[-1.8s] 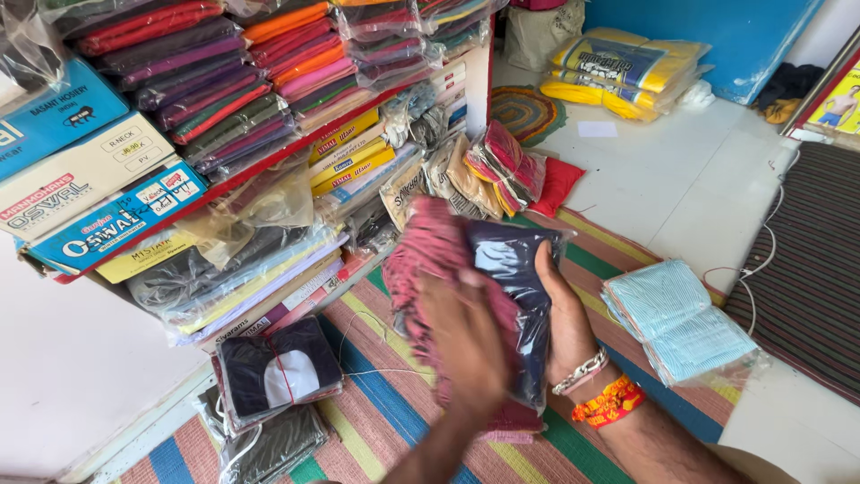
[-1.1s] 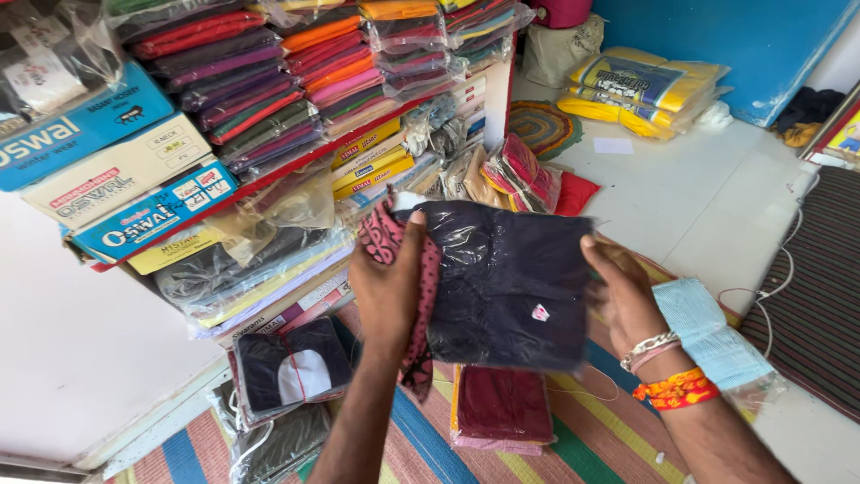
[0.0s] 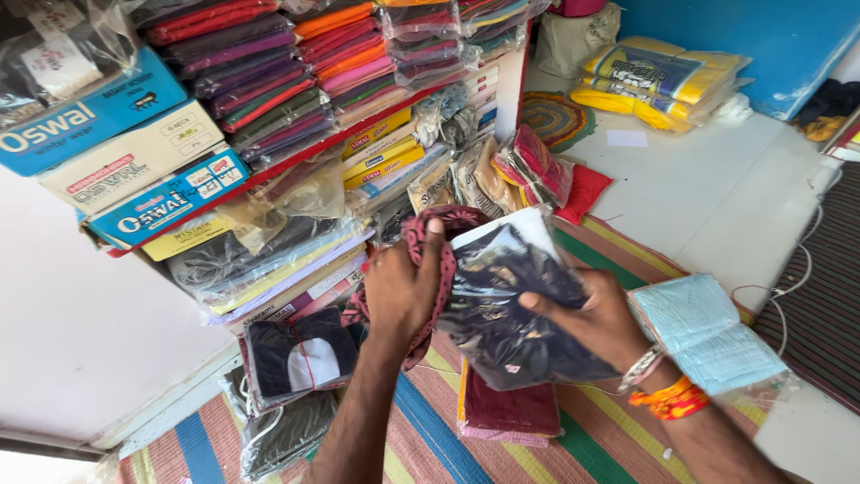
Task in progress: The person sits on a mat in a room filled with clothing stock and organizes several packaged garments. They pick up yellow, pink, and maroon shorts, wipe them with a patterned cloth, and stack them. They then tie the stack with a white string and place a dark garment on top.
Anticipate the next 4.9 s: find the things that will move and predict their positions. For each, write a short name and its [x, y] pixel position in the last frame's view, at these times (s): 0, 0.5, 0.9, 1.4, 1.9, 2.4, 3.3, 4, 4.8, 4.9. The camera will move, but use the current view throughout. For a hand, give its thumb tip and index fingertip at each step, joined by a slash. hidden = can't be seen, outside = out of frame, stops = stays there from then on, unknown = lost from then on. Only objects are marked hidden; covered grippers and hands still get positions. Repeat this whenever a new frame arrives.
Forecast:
navy garment in clear plastic: [517, 302] [517, 294] [519, 314] [531, 292] [569, 283] [546, 294] [557, 227] [555, 379] [548, 295] [542, 292]
pink patterned cloth: [430, 262] [408, 264] [414, 230] [441, 242] [494, 274] [464, 270] [478, 265] [497, 277] [457, 318] [450, 298]
left hand: [445, 224]/[425, 272] [401, 224]/[399, 270] [438, 222]/[445, 242] [452, 233]/[410, 198] [560, 291]/[519, 240] [525, 276]/[481, 263] [503, 306]/[494, 286] [570, 309]/[534, 264] [468, 239]/[460, 280] [460, 238]/[456, 284]
right hand: [525, 303]/[522, 287] [546, 287]/[549, 286] [551, 295]/[535, 271] [571, 259]/[545, 251] [577, 260]/[538, 251] [595, 246]/[547, 245] [582, 257]/[545, 250] [579, 258]/[542, 249] [614, 232]/[555, 237] [615, 236]/[549, 240]

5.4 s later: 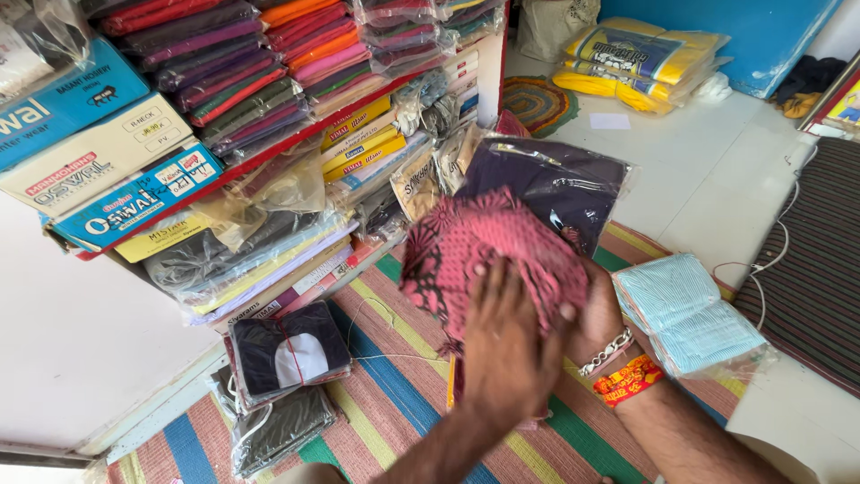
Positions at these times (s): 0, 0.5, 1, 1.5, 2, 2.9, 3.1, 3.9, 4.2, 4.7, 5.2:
navy garment in clear plastic: [551, 215] [536, 216] [495, 282] [502, 328] [504, 334] [517, 272] [506, 268] [529, 230] [548, 216] [578, 243] [548, 256]
pink patterned cloth: [486, 255] [472, 263] [416, 289] [420, 190] [445, 229] [423, 305] [413, 249] [474, 331] [473, 329] [404, 286] [409, 326]
left hand: [562, 316]/[532, 275] [534, 288]/[504, 264] [408, 222]/[422, 255] [469, 232]/[448, 231] [476, 240]/[460, 236] [445, 237]/[439, 283] [435, 221]/[431, 252] [418, 258]/[443, 253] [465, 263]/[476, 261] [402, 232]/[395, 244] [416, 284]/[400, 266]
right hand: [567, 231]/[520, 232] [541, 245]/[502, 247] [539, 254]/[514, 248] [493, 299]/[483, 284] [503, 298]/[493, 278] [568, 232]/[535, 235] [569, 235]/[526, 236] [541, 253]/[514, 249] [537, 243]/[535, 233] [568, 258]/[568, 249] [541, 272]/[537, 265]

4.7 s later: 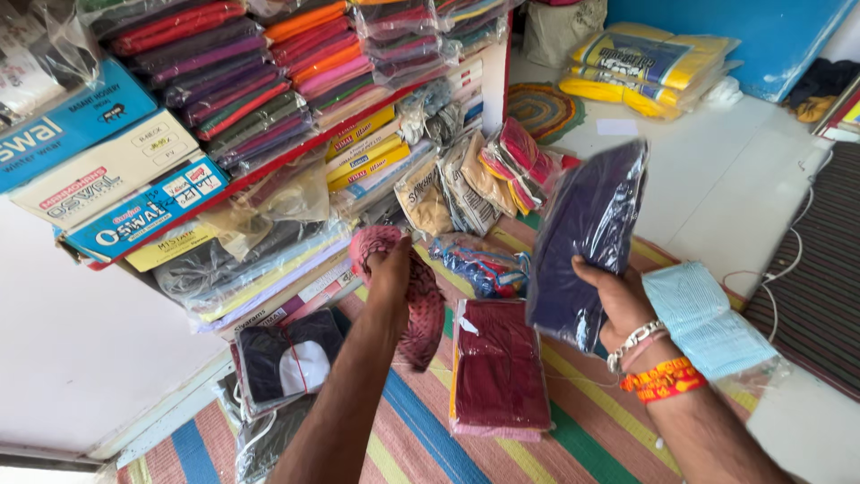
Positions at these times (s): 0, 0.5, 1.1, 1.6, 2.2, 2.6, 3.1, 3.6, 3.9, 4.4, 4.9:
navy garment in clear plastic: [587, 245] [555, 259] [531, 290] [526, 338] [511, 324] [492, 283] [487, 292] [528, 306] [509, 331] [502, 352] [509, 356]
pink patterned cloth: [410, 289] [416, 328] [416, 328] [407, 333] [418, 226] [411, 261] stops
left hand: [407, 234]/[400, 246] [422, 287]/[406, 268] [425, 356]/[429, 343] [455, 363]/[460, 343] [429, 252]/[425, 222] [529, 307]/[468, 264] [442, 305]/[443, 281] [482, 312]/[458, 288] [477, 335]/[458, 309] [478, 358]/[454, 335] [494, 362]/[461, 339]
right hand: [577, 261]/[577, 251] [548, 275]/[545, 268] [526, 302]/[519, 297] [520, 338]/[521, 334] [507, 327]/[496, 327] [481, 338]/[501, 308] [554, 308]/[560, 275] [575, 299]/[560, 285] [540, 326]/[546, 309] [529, 364]/[544, 335] [522, 357]/[542, 324]

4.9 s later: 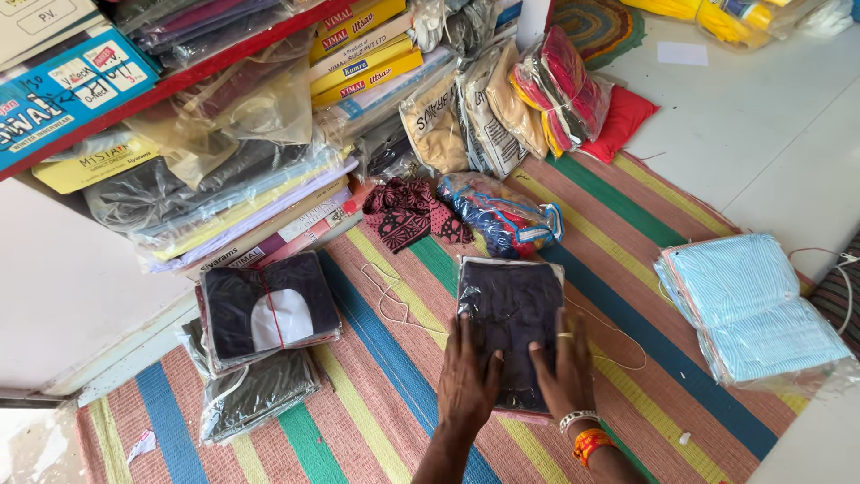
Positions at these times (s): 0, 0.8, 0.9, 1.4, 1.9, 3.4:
white string: [410, 323] [415, 326] [420, 331] [425, 322] [415, 320] [607, 267]
left hand: [497, 354]/[458, 320] [394, 325]/[376, 325] [392, 326]/[380, 327] [392, 313]/[388, 313] [375, 247]/[366, 241] [609, 234]/[611, 226]
right hand: [531, 347]/[560, 309] [601, 347]/[622, 325] [604, 347]/[611, 336] [609, 324]/[617, 325] [574, 277]/[563, 264] [627, 233]/[613, 211]

